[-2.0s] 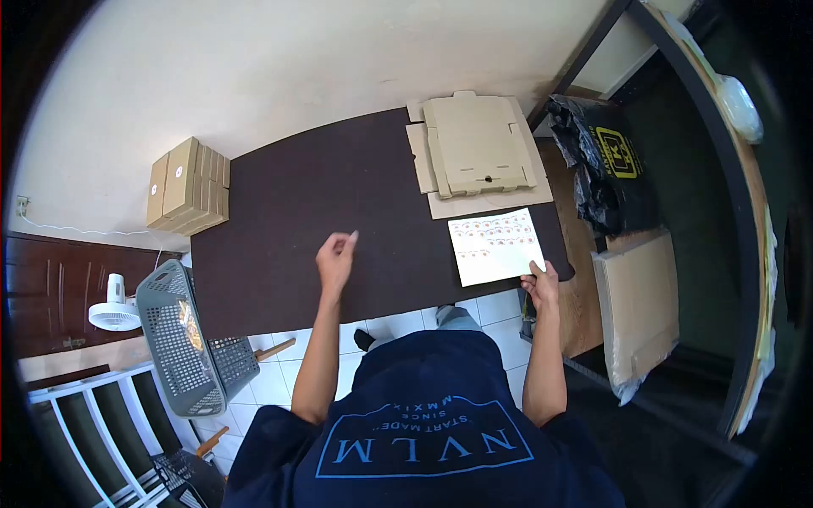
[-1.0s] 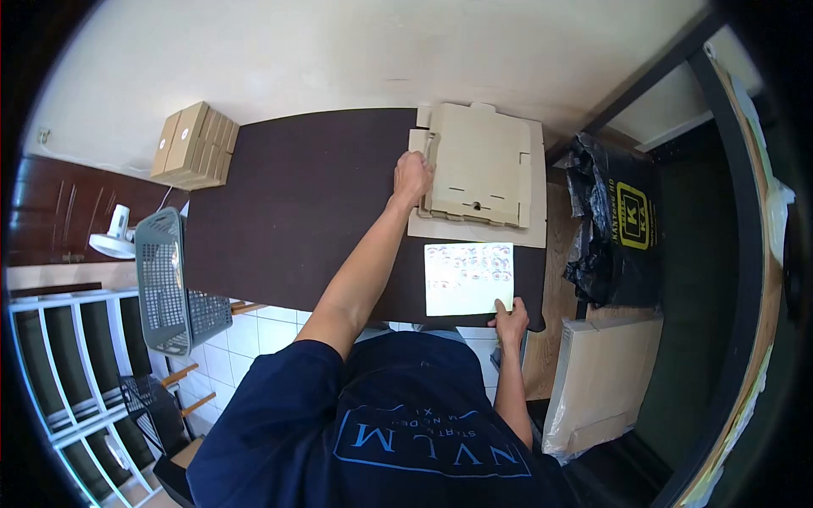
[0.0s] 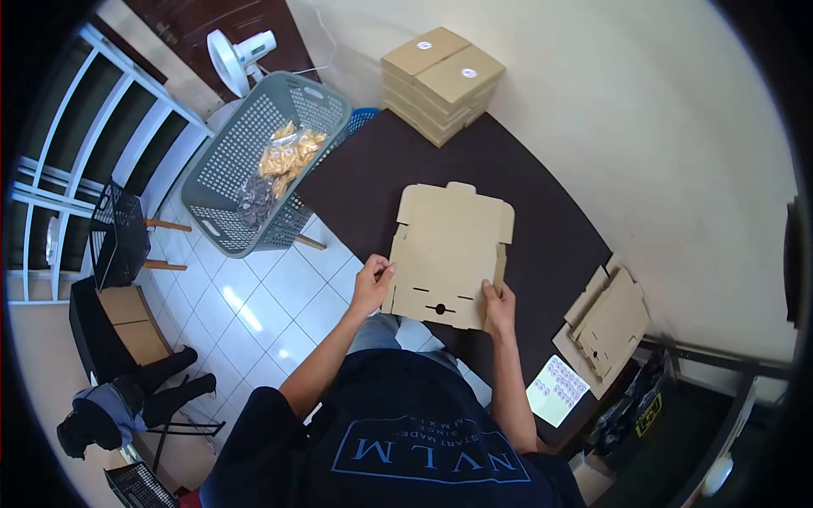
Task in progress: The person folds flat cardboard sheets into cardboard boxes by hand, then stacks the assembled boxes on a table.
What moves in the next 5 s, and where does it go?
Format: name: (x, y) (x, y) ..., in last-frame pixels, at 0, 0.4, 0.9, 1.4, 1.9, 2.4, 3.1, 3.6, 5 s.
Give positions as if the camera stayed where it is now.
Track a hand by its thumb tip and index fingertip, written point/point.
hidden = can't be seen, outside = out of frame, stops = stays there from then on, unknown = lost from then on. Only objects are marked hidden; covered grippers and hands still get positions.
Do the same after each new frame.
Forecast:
brown cardboard box blank: (448, 254) (395, 205) (393, 206) (393, 208) (393, 207) (395, 207) (390, 205) (385, 207) (379, 208)
left hand: (393, 266)/(389, 266) (349, 229)/(342, 217) (341, 250)/(353, 239) (346, 241)/(348, 236) (374, 229)/(372, 227) (436, 245)/(446, 224) (353, 242)/(373, 224) (348, 250)/(345, 243) (330, 227)/(324, 235)
right hand: (486, 280)/(483, 279) (447, 229)/(460, 212) (457, 249)/(445, 238) (449, 235)/(447, 238) (445, 236)/(452, 241) (447, 243)/(464, 255) (440, 232)/(450, 236) (361, 247)/(360, 239) (407, 243)/(415, 237)

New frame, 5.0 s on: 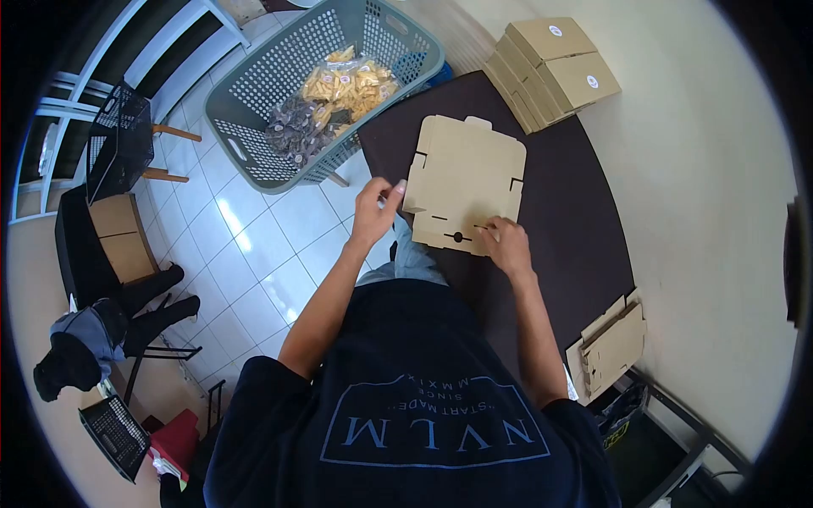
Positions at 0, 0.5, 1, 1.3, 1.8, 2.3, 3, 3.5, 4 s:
left hand: (403, 188)/(392, 194) (432, 244)/(426, 229) (447, 234)/(425, 198) (433, 232)/(414, 198) (423, 233)/(424, 217) (449, 213)/(437, 175) (436, 214)/(436, 174) (434, 227)/(428, 213) (463, 235)/(473, 220)
right hand: (481, 229)/(489, 224) (488, 251)/(493, 242) (470, 237)/(494, 220) (484, 245)/(508, 233) (491, 243)/(493, 229) (469, 215)/(490, 182) (483, 223)/(511, 189) (500, 244)/(502, 223) (503, 226)/(517, 220)

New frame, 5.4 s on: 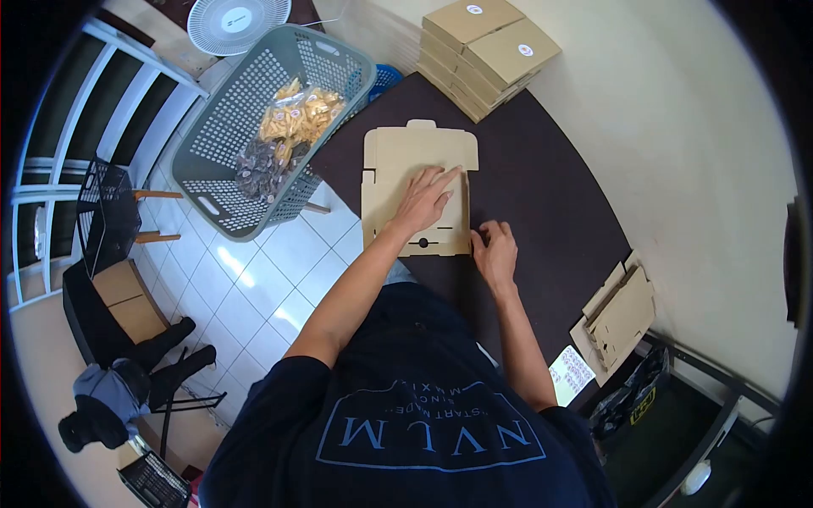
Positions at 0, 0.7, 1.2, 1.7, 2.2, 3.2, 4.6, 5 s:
brown cardboard box blank: (414, 184) (425, 183) (427, 182) (427, 185) (423, 189) (421, 217) (419, 208) (430, 202)
left hand: (449, 194)/(458, 171) (384, 212)/(385, 200) (381, 208)/(381, 186) (394, 233)/(384, 215) (365, 203)/(356, 177) (356, 216)/(381, 203) (400, 187)/(395, 159) (393, 180)/(393, 151)
right hand: (473, 235)/(484, 229) (431, 199)/(425, 179) (409, 206)/(390, 182) (410, 200)/(397, 173) (469, 187)/(480, 177) (468, 192)/(463, 195) (444, 193)/(450, 162) (382, 188)/(395, 160)

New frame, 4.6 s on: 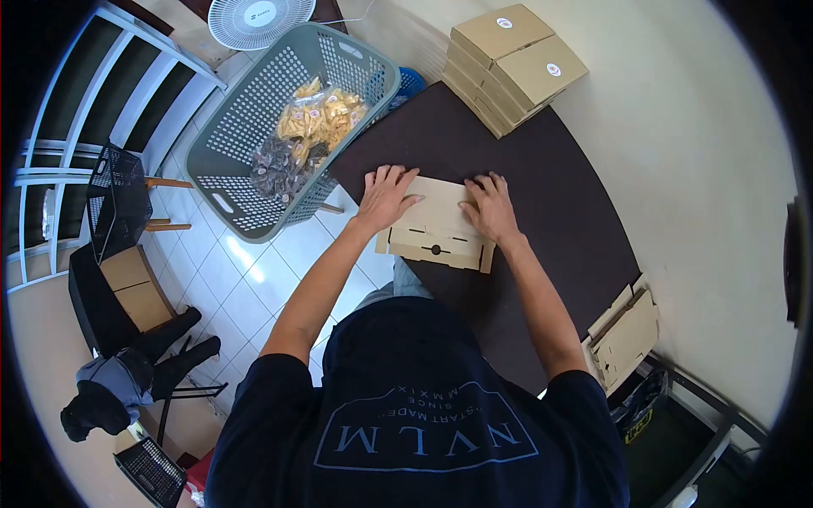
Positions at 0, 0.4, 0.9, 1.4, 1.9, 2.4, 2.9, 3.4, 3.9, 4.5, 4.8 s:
left hand: (419, 201)/(416, 171) (412, 191)/(414, 163) (417, 190)/(413, 163) (437, 215)/(442, 196) (415, 172)/(417, 162) (412, 176)/(402, 144) (467, 189)/(478, 172) (476, 188)/(486, 170) (477, 189)/(486, 170) (480, 184)/(486, 162) (407, 176)/(397, 156)
right hand: (463, 209)/(470, 178) (401, 201)/(415, 172) (481, 210)/(499, 187) (454, 215)/(453, 192) (487, 179)/(491, 172) (499, 183)/(505, 170) (478, 185)/(493, 168) (487, 188)/(493, 169) (490, 201)/(490, 190) (486, 211)/(488, 200) (502, 188)/(504, 185)

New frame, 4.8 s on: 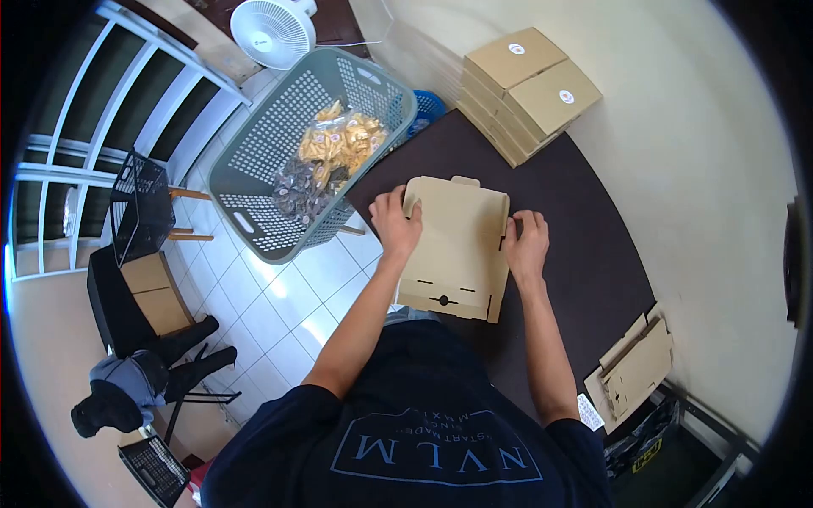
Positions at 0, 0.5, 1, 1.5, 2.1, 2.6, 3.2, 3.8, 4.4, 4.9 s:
left hand: (422, 206)/(412, 186) (427, 209)/(422, 193) (432, 204)/(426, 182) (414, 227)/(413, 218) (384, 279)/(395, 265) (404, 273)/(410, 268) (408, 276)/(405, 273) (424, 289)/(412, 281) (420, 302)/(428, 295) (423, 292)/(424, 290)
right hand: (514, 220)/(517, 217) (447, 214)/(435, 181) (440, 210)/(434, 182) (453, 213)/(441, 179) (497, 312)/(493, 301) (483, 295)/(484, 290) (467, 305)/(474, 299) (468, 310)/(483, 300) (466, 315)/(462, 308) (470, 305)/(463, 298)

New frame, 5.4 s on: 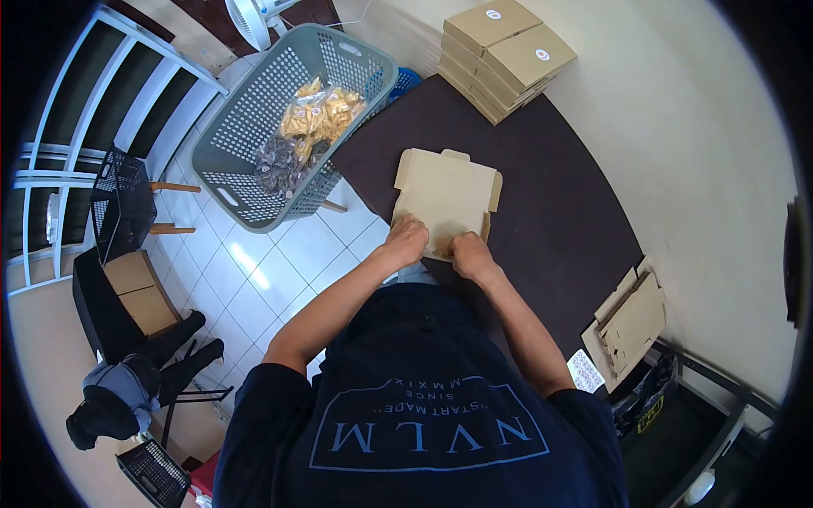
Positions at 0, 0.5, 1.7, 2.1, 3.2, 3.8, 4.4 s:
brown cardboard box blank: (446, 203) (444, 209) (448, 224) (480, 210) (568, 129) stops
brown cardboard box blank: (633, 324) (633, 324) (633, 324) (633, 324) (633, 324) (638, 324) (647, 335)
left hand: (416, 248)/(416, 247) (393, 195)/(388, 187) (402, 200)/(398, 198) (438, 182)/(436, 174) (535, 138)/(534, 122) (373, 174)/(375, 170) (395, 212)/(397, 208)
right hand: (459, 255)/(453, 252) (500, 209)/(504, 211) (490, 221)/(496, 222) (519, 212)/(524, 209) (615, 190)/(617, 195) (613, 315)/(617, 323) (639, 337)/(637, 339)

